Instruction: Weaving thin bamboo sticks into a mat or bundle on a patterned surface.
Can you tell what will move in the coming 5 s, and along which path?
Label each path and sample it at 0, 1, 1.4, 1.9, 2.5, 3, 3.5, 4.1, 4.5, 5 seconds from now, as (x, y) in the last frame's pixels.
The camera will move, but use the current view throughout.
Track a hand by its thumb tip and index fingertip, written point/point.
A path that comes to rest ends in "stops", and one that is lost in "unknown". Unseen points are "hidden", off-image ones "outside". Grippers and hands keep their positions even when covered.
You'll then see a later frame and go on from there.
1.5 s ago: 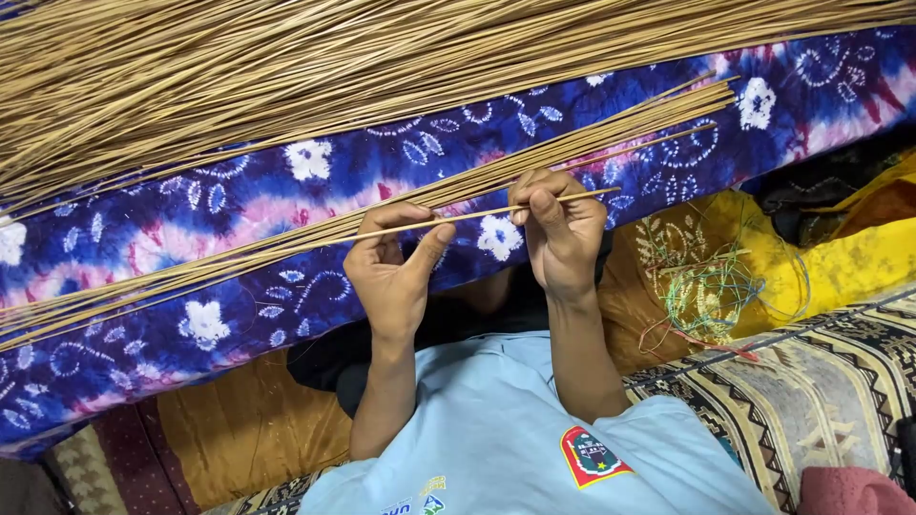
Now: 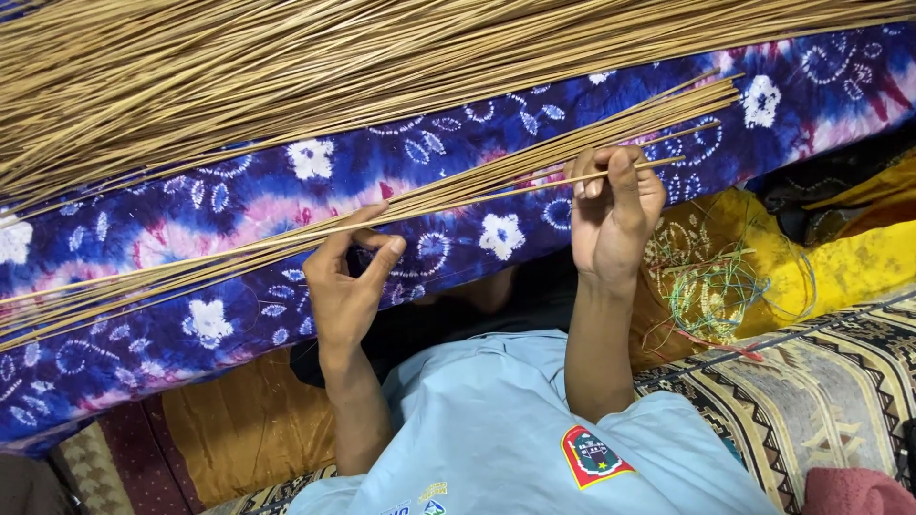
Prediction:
thin bamboo stick: (375, 220) (383, 225) (409, 228) (421, 206) (385, 240) (322, 254) (280, 280) (283, 281) (283, 273) (293, 263)
left hand: (407, 242)/(386, 206) (406, 227)/(405, 216) (431, 230)/(428, 223) (400, 233)/(402, 233) (386, 235)/(413, 211) (412, 223)/(427, 219) (435, 227)/(448, 224) (417, 244)/(436, 242) (420, 239)/(438, 235) (363, 244)/(382, 241)
right hand: (620, 155)/(598, 160) (625, 157)/(603, 164) (552, 179)/(529, 195) (593, 163)/(567, 180) (540, 180)/(516, 196) (500, 191)/(497, 184) (508, 205)/(494, 210) (566, 209)/(511, 213) (555, 208)/(521, 209) (557, 191)/(535, 190)

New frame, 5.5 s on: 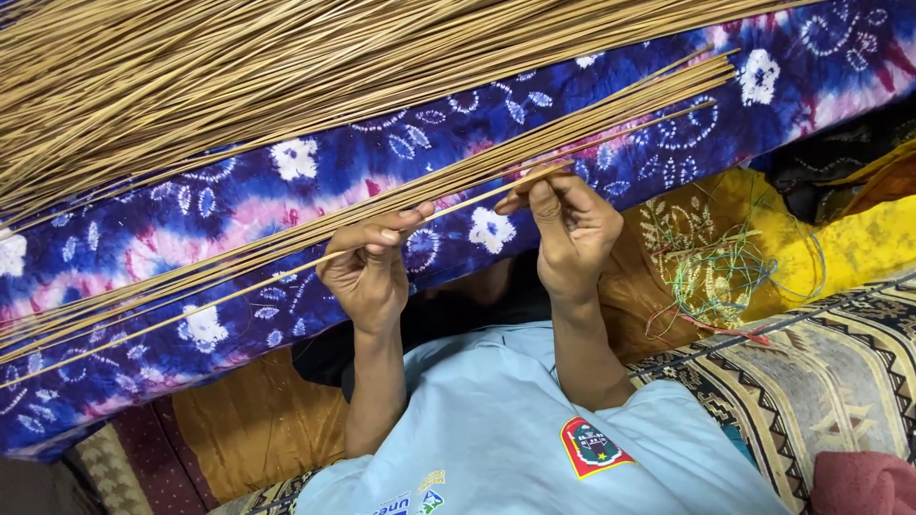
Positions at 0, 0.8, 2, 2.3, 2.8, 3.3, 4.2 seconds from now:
right hand: (538, 183)/(521, 192) (513, 196)/(507, 202) (492, 260)/(493, 272) (515, 189)/(530, 144) (562, 168)/(554, 173) (548, 180)/(544, 190) (568, 175)/(562, 173)

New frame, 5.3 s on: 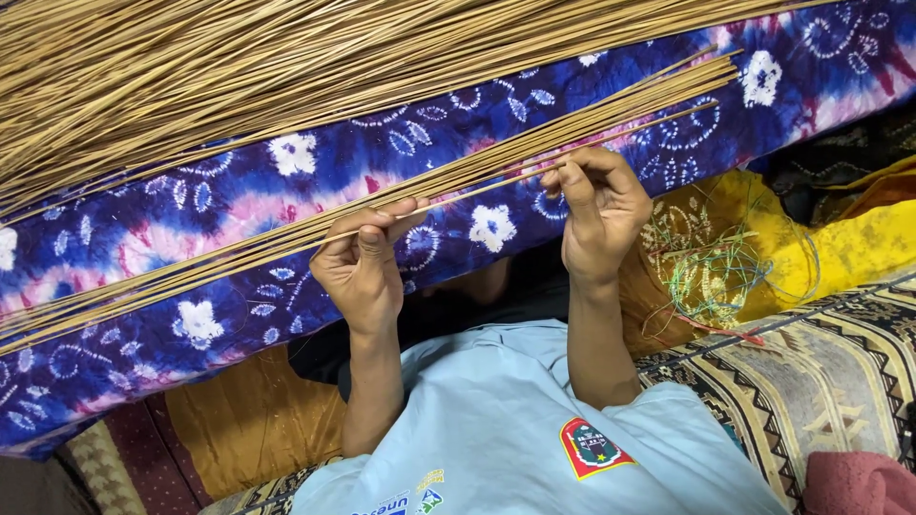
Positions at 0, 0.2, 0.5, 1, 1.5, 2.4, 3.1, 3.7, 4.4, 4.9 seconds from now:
thin bamboo stick: (289, 252) (289, 250) (321, 228) hidden hidden hidden hidden hidden hidden hidden
left hand: (366, 228)/(386, 224) (373, 224)/(390, 219) (282, 243)/(302, 221) (254, 272)/(272, 276) (336, 266)/(311, 229) (327, 229)/(313, 224) (315, 216)/(303, 216) (314, 217)/(308, 216) (311, 215)/(308, 214) (306, 217)/(310, 209)
right hand: (565, 165)/(564, 162) (565, 183)/(555, 130) (661, 100)/(670, 94) (718, 47)/(733, 57) (535, 167)/(520, 139) (533, 160)/(539, 147) (531, 141)/(534, 135) (534, 139)/(531, 132) stops

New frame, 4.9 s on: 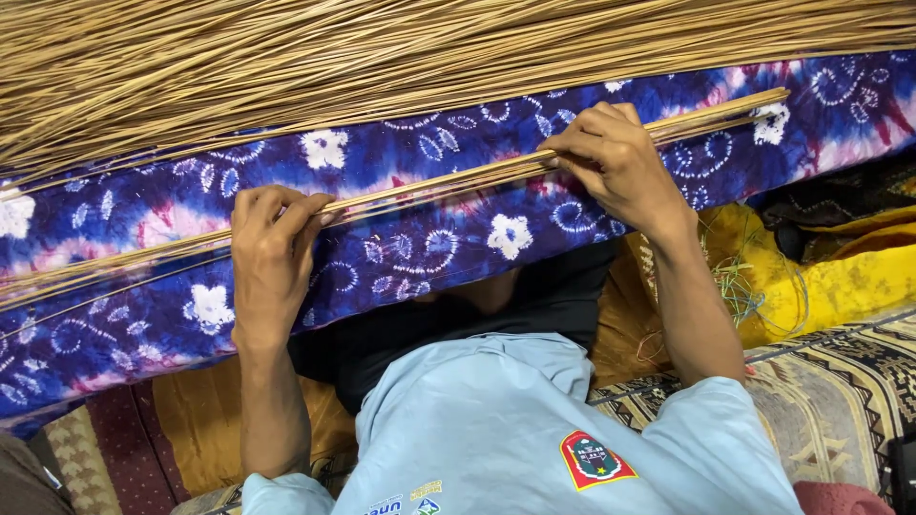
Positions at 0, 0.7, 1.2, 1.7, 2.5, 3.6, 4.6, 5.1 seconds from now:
small bundle of bamboo sticks: (396, 196) (397, 199) (398, 202) (397, 205) (396, 205) (395, 216) (411, 207) (391, 224)
left hand: (325, 213)/(330, 206) (326, 214)/(330, 210) (332, 217)/(332, 212) (323, 214)/(323, 216) (319, 214)/(325, 212) (346, 236)/(332, 230) (469, 192)/(438, 192) (516, 200)/(482, 192)
right hand: (554, 156)/(551, 149) (553, 160)/(549, 151) (551, 161)/(548, 152) (549, 164)/(550, 151) (547, 154)/(547, 150) (529, 193)/(545, 171) (635, 150)/(637, 120) (847, 83)/(675, 89)

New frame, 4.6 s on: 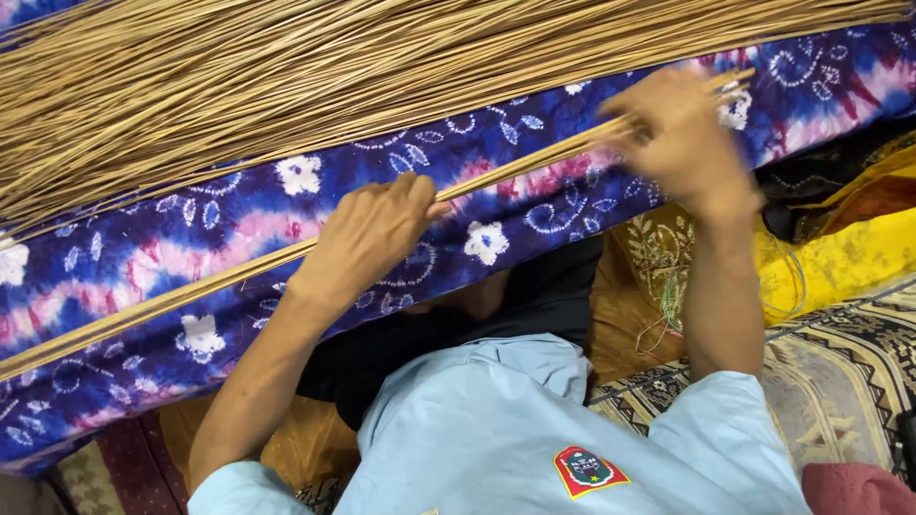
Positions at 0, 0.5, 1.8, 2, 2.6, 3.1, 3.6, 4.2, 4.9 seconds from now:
small bundle of bamboo sticks: (386, 219) (361, 240) (346, 258) (341, 252) (378, 248) (364, 257) (358, 259) stops
left hand: (440, 201)/(409, 203) (485, 205)/(451, 200) (504, 218)/(469, 211) (508, 214)/(477, 208) (364, 263)/(344, 263) (374, 260)/(346, 263) (374, 268)/(352, 240) (311, 150)/(302, 140) (119, 145)/(170, 136)
right hand: (601, 145)/(607, 114) (796, 65)/(633, 82) (765, 95)/(630, 77) (664, 124)/(654, 80) (622, 140)/(649, 177) (511, 212)/(510, 200) (506, 212)/(510, 188) (461, 58)/(473, 59) (505, 75)/(504, 53)

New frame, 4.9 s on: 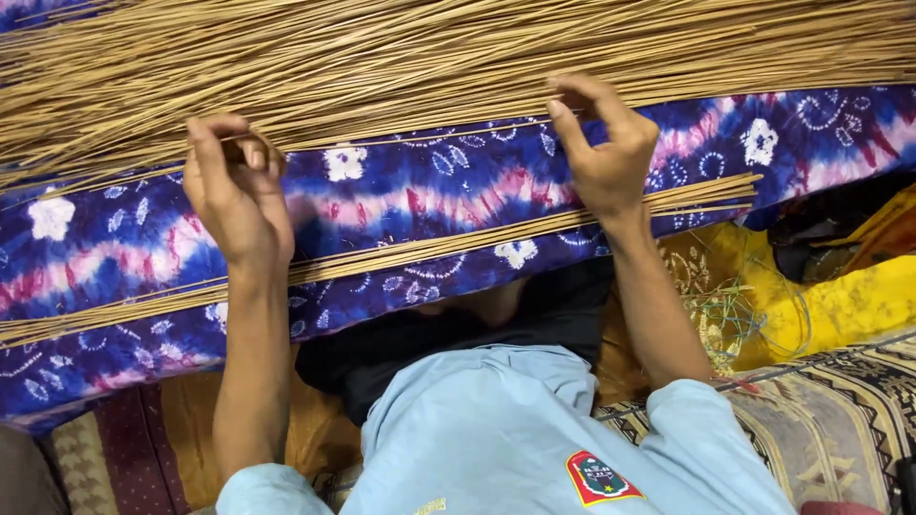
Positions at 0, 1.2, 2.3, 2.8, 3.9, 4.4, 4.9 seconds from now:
thin bamboo stick: (465, 133) (656, 214) (502, 171) (454, 182) (426, 208) (418, 201) (371, 222)
left hand: (197, 130)/(240, 126) (360, 216)/(407, 198) (314, 203)/(345, 203) (334, 200)/(367, 197) (326, 197)/(360, 212) (386, 206)/(396, 207) (416, 205)/(425, 209)
right hand: (554, 100)/(557, 80) (440, 200)/(414, 218) (477, 167)/(456, 179) (460, 171)/(436, 182) (456, 197)/(436, 208) (473, 182)/(460, 181) (454, 201)/(442, 192)

